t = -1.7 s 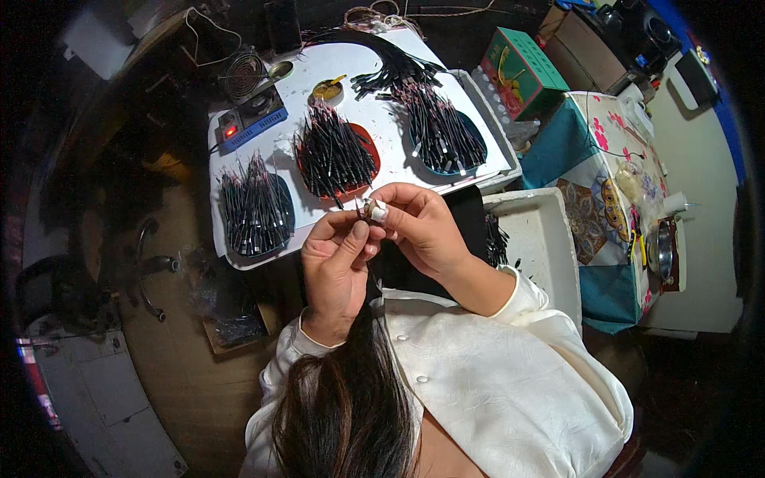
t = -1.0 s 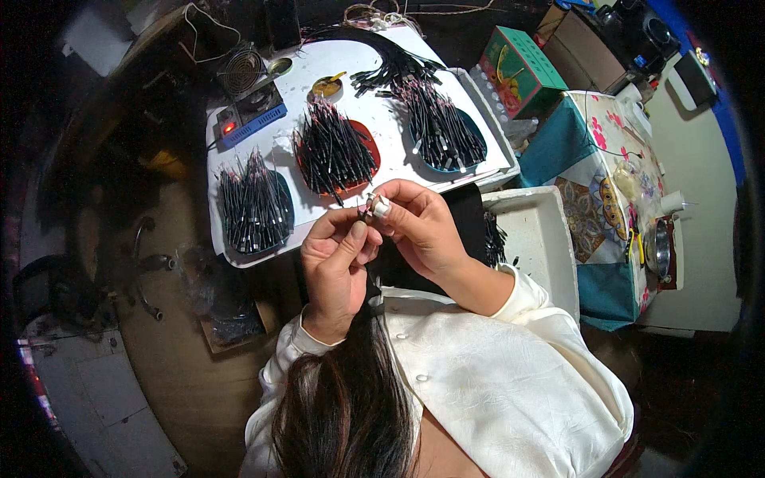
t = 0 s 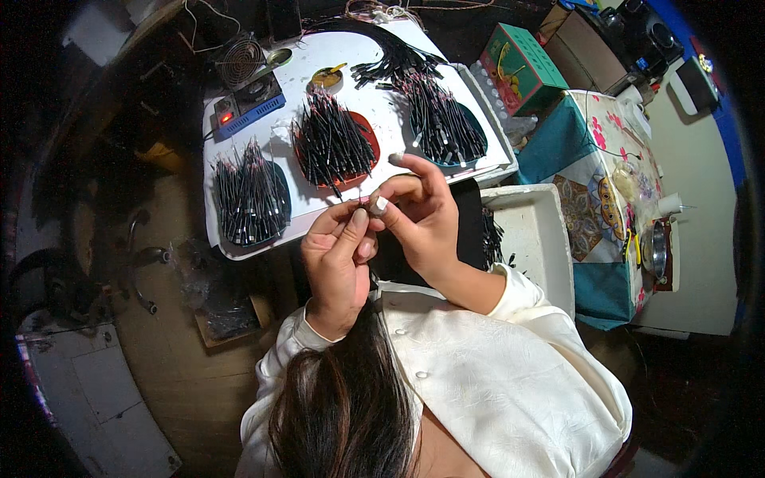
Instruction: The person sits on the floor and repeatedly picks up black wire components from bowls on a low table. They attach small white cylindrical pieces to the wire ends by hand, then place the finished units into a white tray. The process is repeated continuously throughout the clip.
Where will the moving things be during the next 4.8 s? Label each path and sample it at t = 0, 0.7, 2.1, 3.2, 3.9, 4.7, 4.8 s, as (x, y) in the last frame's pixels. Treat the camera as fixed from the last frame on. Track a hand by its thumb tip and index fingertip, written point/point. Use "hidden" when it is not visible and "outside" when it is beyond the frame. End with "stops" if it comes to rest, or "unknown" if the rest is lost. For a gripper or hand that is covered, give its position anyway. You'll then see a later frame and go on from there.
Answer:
bunch of black cables: (365, 210) (367, 217) (380, 222) (385, 205) (402, 194) (415, 237) (416, 241)
short black cable: hidden hidden hidden (417, 139) (418, 194) hidden hidden
left hand: (356, 212)/(364, 201) (362, 222)/(367, 208) (367, 224)/(378, 212) (383, 204)/(390, 198) (392, 158)/(402, 154) (410, 231)/(418, 219) (413, 238)/(420, 226)
right hand: (378, 205)/(394, 162) (383, 196)/(386, 190) (399, 204)/(384, 203) (432, 129)/(446, 128) (427, 238)/(440, 239) (431, 225)/(427, 213) (432, 233)/(430, 225)

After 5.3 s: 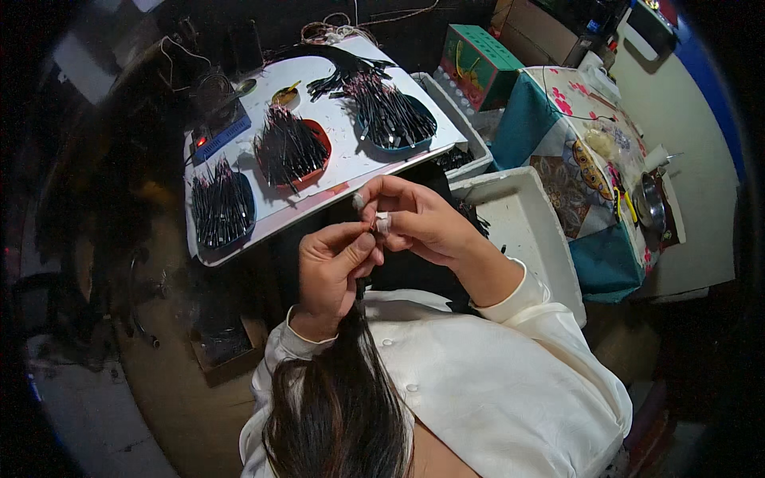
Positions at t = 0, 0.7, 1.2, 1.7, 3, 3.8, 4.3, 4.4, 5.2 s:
bunch of black cables: (369, 237) (339, 216) (325, 213) (370, 142) (338, 234) (352, 230) (366, 239) stops
long black USB cable: hidden (376, 66) (371, 37) (381, 161) (342, 217) hidden hidden hidden hidden
left hand: (366, 238)/(374, 225) (339, 216)/(347, 215) (324, 211)/(333, 211) (358, 100)/(369, 99) (326, 214)/(336, 201) (353, 230)/(363, 220) (366, 243)/(374, 237) stops
right hand: (383, 219)/(371, 213) (376, 62)/(381, 61) (384, 37)/(400, 46) (404, 219)/(413, 216) (349, 231)/(350, 229) (369, 215)/(365, 212) (372, 219)/(360, 216) (373, 219)/(360, 215) (366, 232)/(381, 227)

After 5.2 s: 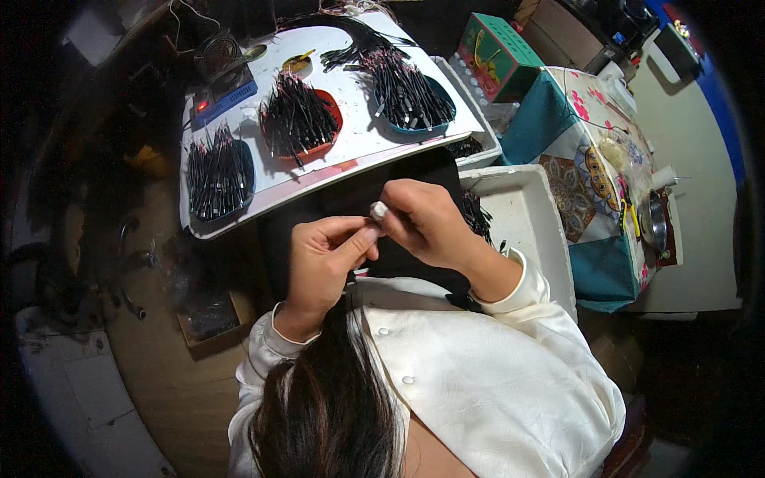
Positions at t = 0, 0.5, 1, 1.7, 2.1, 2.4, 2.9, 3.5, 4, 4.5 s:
bunch of black cables: (373, 227) (384, 242) (385, 236) (381, 240) (376, 264) (377, 267) (373, 264) (389, 274) (381, 270) (378, 275)
left hand: (374, 230)/(381, 225) (376, 246)/(386, 250) (379, 246)/(381, 239) (373, 252)/(374, 235) (370, 267)/(377, 262) (370, 272)/(377, 265) (360, 267)/(371, 255) (376, 280)/(382, 270) stops
right hand: (377, 216)/(394, 212) (408, 237)/(398, 210) (401, 233)/(402, 229) (395, 241)/(399, 231) (407, 256)/(394, 238) (395, 264)/(390, 255) (403, 259)/(392, 237) (409, 271)/(409, 266) (404, 272)/(404, 260) (402, 267)/(397, 249)

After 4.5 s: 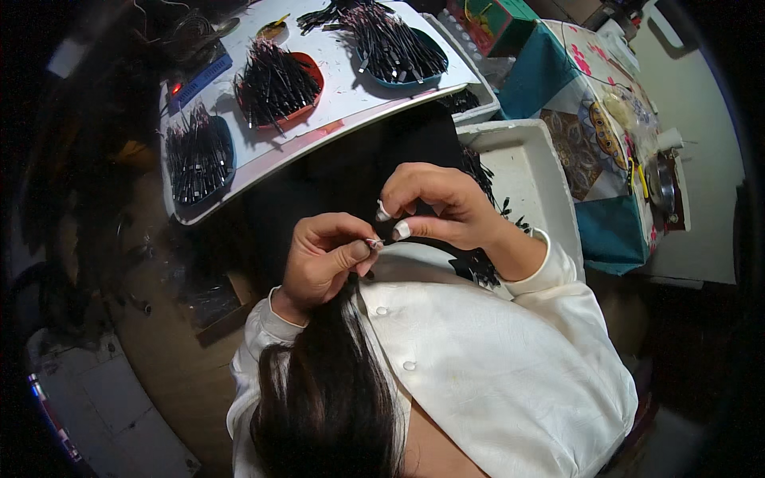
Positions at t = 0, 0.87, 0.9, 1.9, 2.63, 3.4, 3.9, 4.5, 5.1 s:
bunch of black cables: (372, 245) (355, 185) (352, 179) (251, 52) (249, 53) (186, 73) (188, 73) (188, 75) (200, 64)
left hand: (365, 247)/(375, 237) (347, 197)/(357, 186) (344, 191)/(356, 181) (252, 48)/(251, 45) (248, 48)/(247, 45) (187, 72)/(184, 70) (189, 70)/(188, 68) (187, 70)/(186, 71) (170, 18)/(178, 8)
right hand: (397, 234)/(391, 214) (371, 187)/(369, 176) (368, 179)/(367, 170) (336, 167)/(323, 153) (334, 159)/(328, 152) (337, 162)/(329, 147) (338, 164)/(329, 148) (339, 168)/(329, 150) (318, 144)/(306, 101)

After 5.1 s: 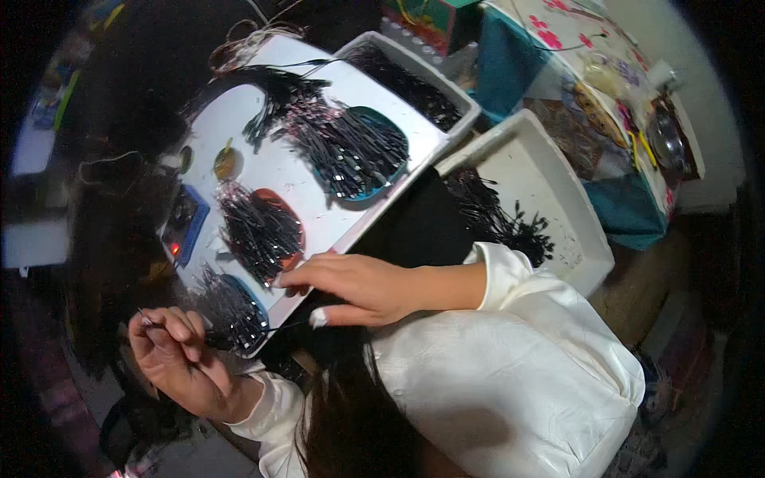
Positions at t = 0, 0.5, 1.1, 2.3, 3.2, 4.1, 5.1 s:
bunch of black cables: (209, 337) (640, 166) (475, 191) hidden hidden hidden hidden
short black cable: hidden hidden (228, 276) (264, 322) (280, 312) (305, 291) (308, 309)
short black cable: hidden hidden hidden (229, 234) (246, 288) (305, 284) hidden
left hand: (154, 314)/(149, 300) (374, 272)/(371, 238) (230, 274)/(227, 276) (237, 304)/(246, 296) (244, 289)/(254, 280) (298, 292)/(305, 279) (303, 314)/(313, 299)
right hand: (324, 318)/(297, 284) (620, 205)/(602, 192) (474, 207)/(484, 208) (247, 236)/(241, 232) (283, 293)/(260, 293) (318, 283)/(312, 272) (311, 300)/(303, 292)

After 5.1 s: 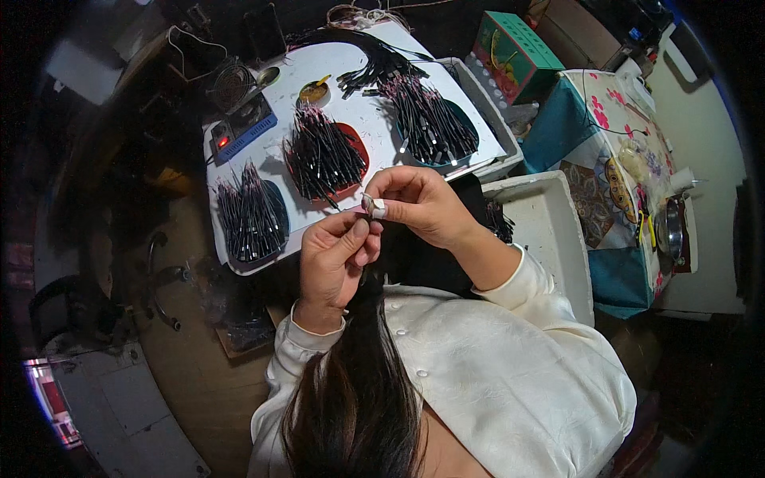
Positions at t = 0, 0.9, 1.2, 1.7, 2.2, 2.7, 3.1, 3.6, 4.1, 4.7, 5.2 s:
short black cable: (366, 220) (380, 205) (374, 201) (358, 208) (367, 190) (375, 191) (373, 191) (378, 192) (375, 187) (352, 190) (339, 197)
short black cable: hidden hidden (412, 132) (426, 112) (374, 181) hidden hidden hidden hidden hidden hidden
left hand: (357, 223)/(371, 215) (378, 214)/(381, 203) (373, 203)/(381, 196) (355, 184)/(363, 176) (361, 182)/(370, 175) (372, 190)/(378, 187) (370, 190)/(379, 184) (373, 193)/(380, 187) (373, 191)/(381, 184) (354, 192)/(363, 187) (338, 197)/(345, 193)
right hand: (378, 209)/(370, 202) (402, 167)/(396, 161) (430, 117)/(434, 114) (426, 94)/(422, 86) (382, 178)/(379, 173) (390, 176)/(390, 172) (391, 170)/(381, 171) (387, 168)/(372, 168) (385, 171)/(375, 175) (418, 47)/(417, 41) (444, 62)/(449, 58)

